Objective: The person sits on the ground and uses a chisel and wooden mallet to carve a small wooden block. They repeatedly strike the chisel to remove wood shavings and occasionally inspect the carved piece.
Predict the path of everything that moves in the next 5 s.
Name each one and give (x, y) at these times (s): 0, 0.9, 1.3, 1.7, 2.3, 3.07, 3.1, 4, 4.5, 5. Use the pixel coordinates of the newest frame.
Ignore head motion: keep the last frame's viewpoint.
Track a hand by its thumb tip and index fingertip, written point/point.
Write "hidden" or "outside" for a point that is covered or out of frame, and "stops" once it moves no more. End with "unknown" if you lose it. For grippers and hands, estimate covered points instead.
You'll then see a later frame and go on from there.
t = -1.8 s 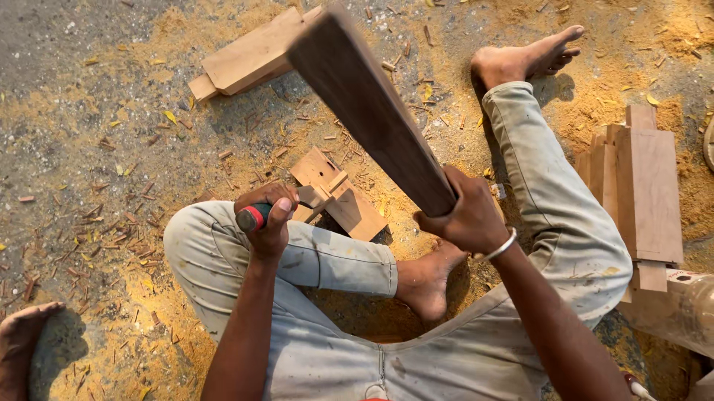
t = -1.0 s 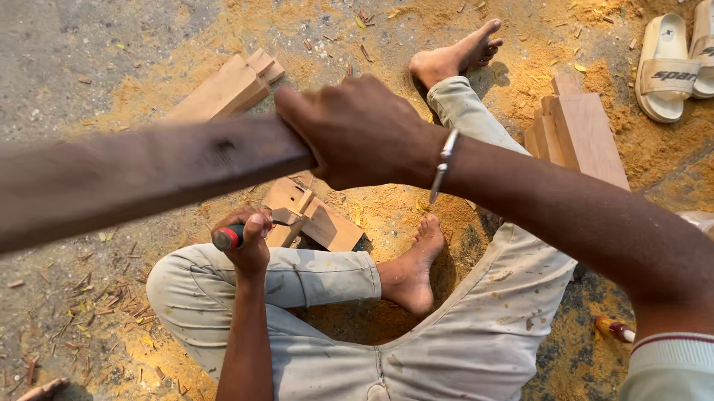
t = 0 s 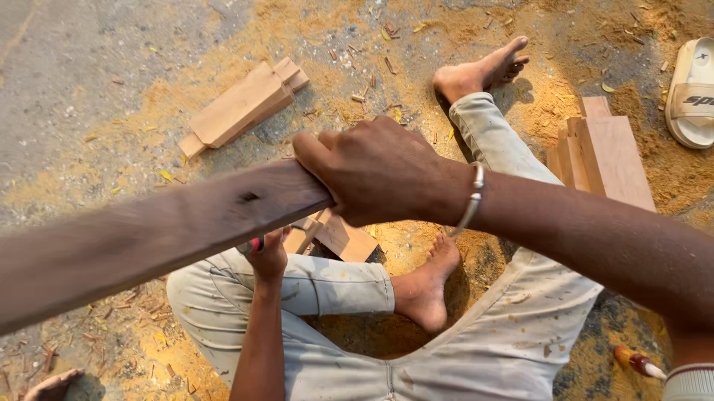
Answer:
dark wooden mallet club: (162, 234) (150, 255) (159, 225) (200, 188) (310, 148) (405, 165) (404, 165) (407, 165) (398, 166) (394, 173)
wide chisel with green and red handle: (263, 238) hidden hidden (258, 249) (229, 247) (256, 241) (253, 245) (257, 239) stops
left hand: (277, 221)/(276, 221) (279, 221)/(273, 208) (278, 218)/(273, 206) (276, 222)/(273, 211) (229, 239)/(228, 252) (269, 226)/(265, 246) (267, 227)/(265, 247) (264, 234)/(258, 255) stops
right hand: (324, 189)/(328, 161) (303, 221)/(311, 177) (313, 223)/(330, 175) (359, 201)/(372, 168) (396, 209)/(403, 178) (415, 225)/(422, 206) (415, 225)/(421, 205) (415, 227)/(423, 211) stops

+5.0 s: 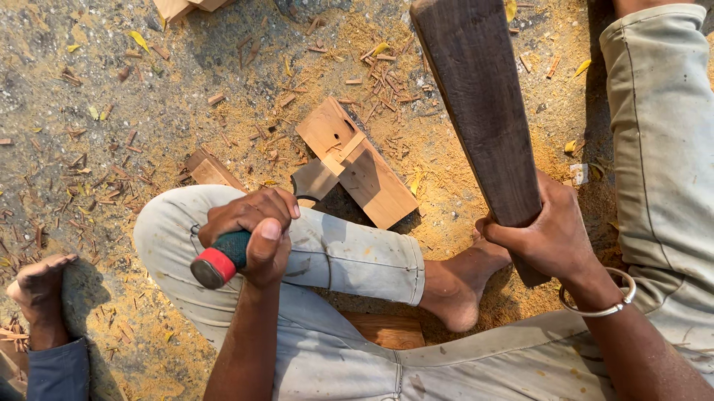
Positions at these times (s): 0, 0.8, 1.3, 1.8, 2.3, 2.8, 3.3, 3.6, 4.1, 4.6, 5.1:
dark wooden mallet club: (485, 128) (466, 133) (450, 122) (408, 231) hidden hidden hidden hidden hidden hidden outside
wide chisel with green and red handle: (259, 228) (261, 229) (264, 225) (252, 205) (246, 201) (241, 197) (236, 204) (237, 205) (238, 205) (239, 206) hidden
left hand: (271, 224)/(261, 240) (273, 221)/(264, 238) (275, 217)/(270, 231) (270, 187)/(265, 201) (280, 173)/(276, 185) (257, 181)/(258, 194) (278, 172)/(282, 182) (272, 171)/(272, 175) (276, 177)/(271, 171) (279, 176)/(270, 159) (287, 165)/(273, 148)
right hand: (484, 226)/(502, 197) (479, 230)/(491, 193) (474, 225)/(489, 178) unknown

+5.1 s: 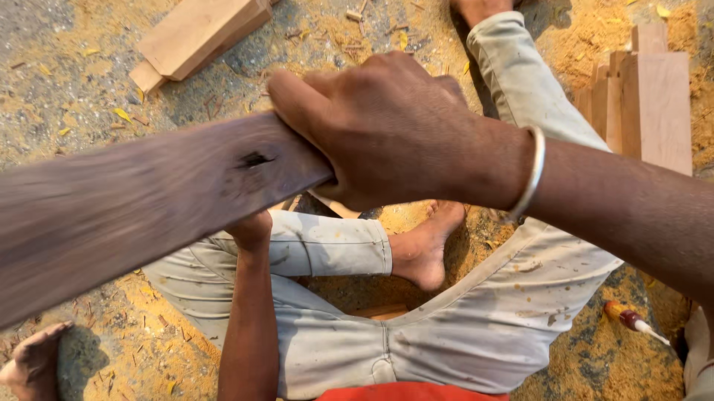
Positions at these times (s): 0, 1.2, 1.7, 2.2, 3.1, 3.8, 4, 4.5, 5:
dark wooden mallet club: (151, 206) (335, 88) (404, 102) (417, 105) stops
wide chisel with green and red handle: hidden (201, 221) (204, 224) (392, 131) (421, 114) (404, 119) (405, 122) (404, 125) (222, 181)
light wooden plank with tenons and a dark knot hole: (284, 192) (284, 192) (284, 192) (285, 184) (267, 173) (268, 176) (275, 173) (280, 184) (280, 186)
left hand: (258, 181)/(244, 167) (192, 218)/(194, 232) (185, 238)/(196, 255) (298, 204)/(265, 178) (276, 172)/(258, 152) (276, 180)/(251, 163) (279, 187)/(258, 167) (289, 182)/(263, 165) (199, 166)/(201, 185)
right hand: (310, 169)/(321, 118) (410, 148)/(423, 116) (406, 149)/(416, 111) (392, 181)/(400, 199) (412, 152)/(411, 172) (399, 160)/(400, 180) (400, 161)/(401, 181) (398, 165)/(403, 185) (359, 187)/(346, 178)

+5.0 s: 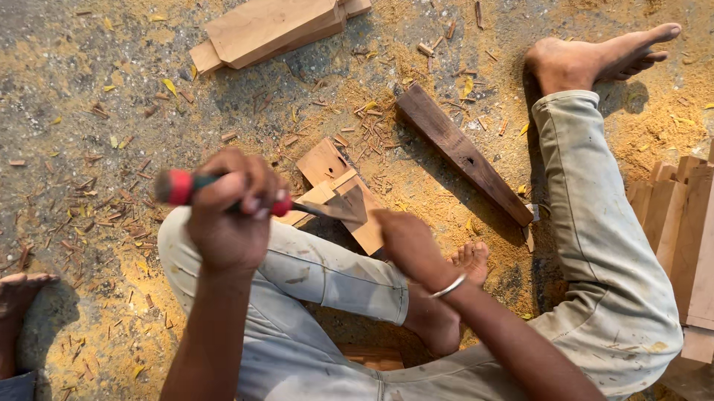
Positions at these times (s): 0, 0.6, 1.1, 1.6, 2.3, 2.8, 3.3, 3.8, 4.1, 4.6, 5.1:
dark wooden mallet club: (463, 153) (457, 154) (425, 92) (282, 158) (259, 208) (245, 197) (228, 230) (235, 240) (252, 191) (298, 125) (472, 160)
wide chisel with green and red handle: (262, 200) (269, 216) (272, 209) (257, 209) hidden hidden hidden hidden hidden (253, 209) (225, 215)
left hand: (245, 182)/(239, 198) (278, 228)/(266, 230) (291, 206)/(274, 214) (277, 211)/(275, 211) (274, 203)/(251, 181) (280, 199)/(259, 177) (284, 201)/(262, 178) (285, 200)/(264, 170) (282, 197)/(277, 180) (256, 211)/(248, 209) (223, 215)/(221, 220)
right hand: (388, 226)/(377, 213) (465, 190)/(492, 171) (405, 174)/(425, 110) (387, 170)/(415, 134) (364, 193)/(371, 153) (346, 206)/(368, 157) (343, 221)/(360, 175) (362, 214)/(374, 172) (376, 205)/(390, 158) (432, 195)/(453, 159) (484, 194)/(503, 173)

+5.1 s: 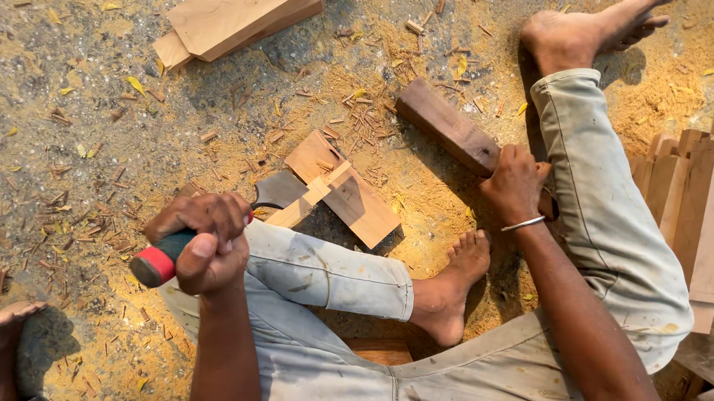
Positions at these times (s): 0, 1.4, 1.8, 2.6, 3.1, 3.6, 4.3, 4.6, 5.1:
wide chisel with green and red handle: (212, 234) (416, 157) (432, 173) stops
light wooden plank with tenons and a dark knot hole: (296, 209) (202, 49) (257, 124) (277, 145) (211, 38) outside outside outside outside
left hand: (210, 239)/(208, 241) (150, 12)/outside (159, 107)/(191, 83) (205, 146)/(227, 128) (198, 62)/(176, 53) outside (255, 25)/outside (267, 31)/outside (251, 43)/outside
right hand: (481, 178)/(499, 155) (420, 155)/(443, 146) (448, 209)/(404, 184) (418, 273)/(416, 223) (541, 79)/(556, 70) (571, 46)/(598, 38) (632, 60)/(663, 34) (638, 55)/(669, 28) (645, 56)/(677, 20)

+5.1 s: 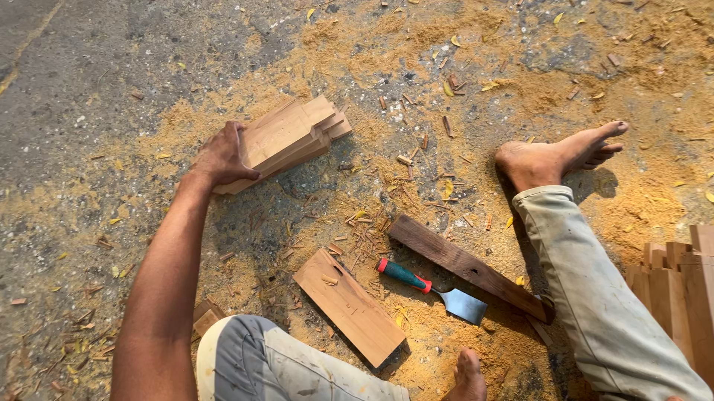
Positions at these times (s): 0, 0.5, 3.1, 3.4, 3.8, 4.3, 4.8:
light wooden plank with tenons: (703, 295) hidden outside (705, 297) (349, 270) (314, 317) (321, 306)
left hand: (268, 181)/(245, 121) (272, 179)/(249, 118) (298, 329)/(273, 274) unknown
right hand: (607, 180)/(627, 151) (609, 188)/(628, 157) (667, 356)/outside (686, 347)/outside (375, 366)/(383, 298) (357, 362)/(395, 319) (362, 345)/(396, 329)

